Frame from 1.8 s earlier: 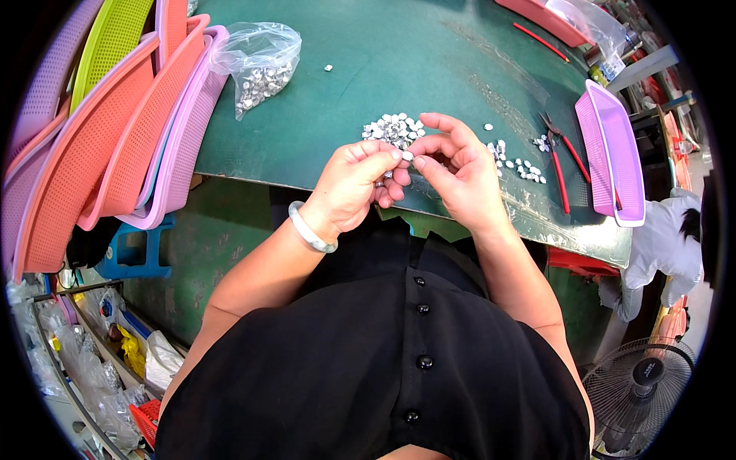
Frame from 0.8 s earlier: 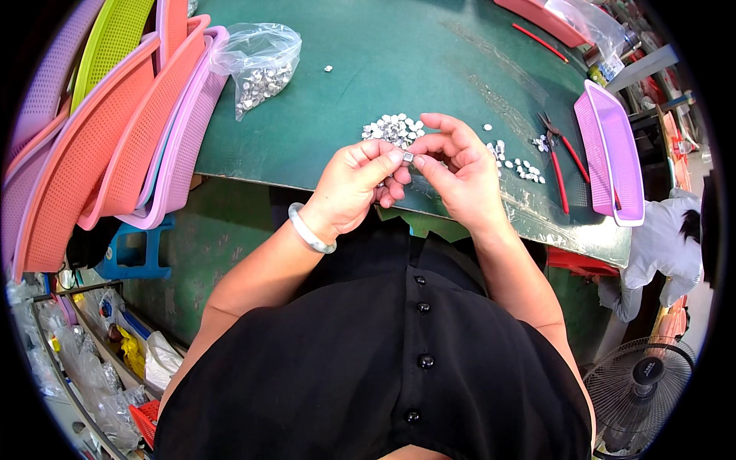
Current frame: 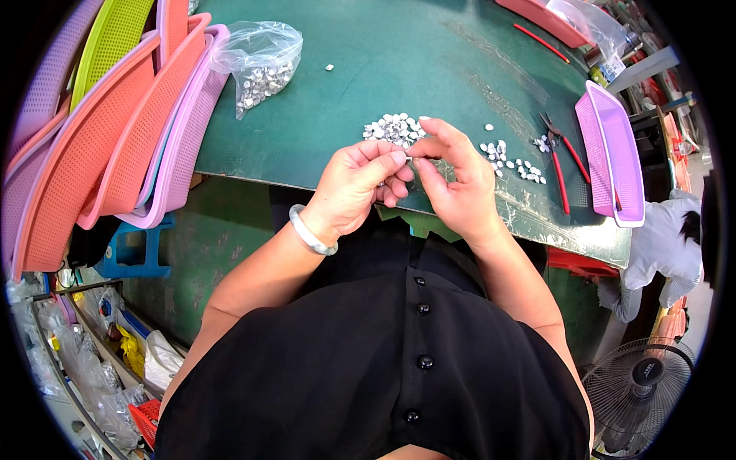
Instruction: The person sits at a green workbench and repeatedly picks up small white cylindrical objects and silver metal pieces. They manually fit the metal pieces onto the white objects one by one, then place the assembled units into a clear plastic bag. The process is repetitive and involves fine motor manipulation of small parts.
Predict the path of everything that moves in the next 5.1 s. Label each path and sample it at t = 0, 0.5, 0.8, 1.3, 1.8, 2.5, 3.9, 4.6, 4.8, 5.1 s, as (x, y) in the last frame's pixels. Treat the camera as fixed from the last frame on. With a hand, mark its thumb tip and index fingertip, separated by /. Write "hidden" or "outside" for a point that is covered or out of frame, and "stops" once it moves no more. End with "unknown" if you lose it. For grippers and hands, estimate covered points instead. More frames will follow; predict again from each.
handful of small silver metal pieces: (381, 183) (377, 173) (383, 177) (372, 167) (357, 173) (356, 179) (366, 191) (363, 184) (362, 182) (362, 177)
small white oval piece: hidden hidden hidden hidden hidden (393, 172) (396, 164) (394, 166) (377, 163) hidden
left hand: (393, 150)/(405, 157) (381, 141)/(395, 149) (390, 141)/(399, 152) (376, 136)/(386, 145) (360, 148)/(369, 149) (362, 157)/(372, 151) (386, 160)/(391, 169) (386, 164)/(395, 161) (369, 155)/(382, 159) (361, 150)/(376, 161)
right hand: (424, 160)/(428, 121) (420, 156)/(424, 115) (419, 157)/(419, 115) (424, 155)/(426, 117) (405, 169)/(395, 138) (407, 177)/(393, 146) (410, 168)/(411, 126) (413, 168)/(415, 124) (416, 165)/(413, 127) (404, 161)/(399, 126)

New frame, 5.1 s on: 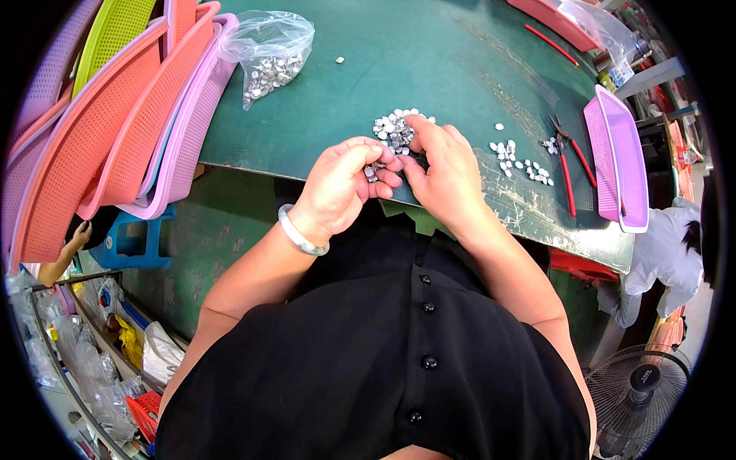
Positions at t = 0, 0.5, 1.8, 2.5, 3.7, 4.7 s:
handful of small silver metal pieces: (371, 171) (375, 182) (378, 182) (374, 176) (361, 173) (373, 189)
small white oval piece: hidden (409, 155) (405, 161) (382, 154) hidden hidden
left hand: (372, 144)/(386, 156) (391, 150)/(400, 158) (394, 152)/(403, 159) (380, 150)/(390, 156) (370, 145)/(380, 152) (394, 159)/(399, 167)
right hand: (414, 157)/(411, 122) (421, 159)/(424, 114) (419, 164)/(420, 121) (421, 132)/(403, 102) (418, 167)/(403, 132) (421, 160)/(425, 120)

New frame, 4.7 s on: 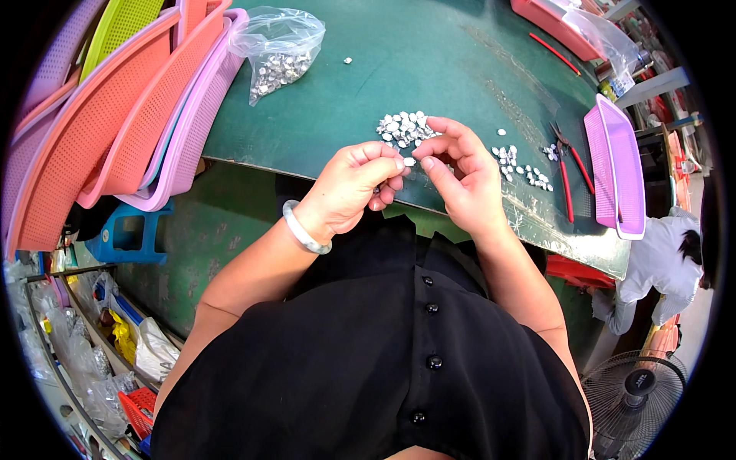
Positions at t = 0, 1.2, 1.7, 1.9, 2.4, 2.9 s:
handful of small silver metal pieces: (377, 189) (367, 167) (360, 168) (361, 169) (370, 188) (374, 186)
left hand: (399, 160)/(404, 168) (367, 141)/(383, 144) (363, 139)/(375, 145) (366, 142)/(377, 146) (392, 157)/(395, 166) (396, 156)/(402, 166)
right hand: (426, 162)/(430, 123) (416, 166)/(408, 133) (412, 174)/(400, 140) (409, 172)/(399, 138) (414, 170)/(405, 132) (422, 163)/(424, 121)

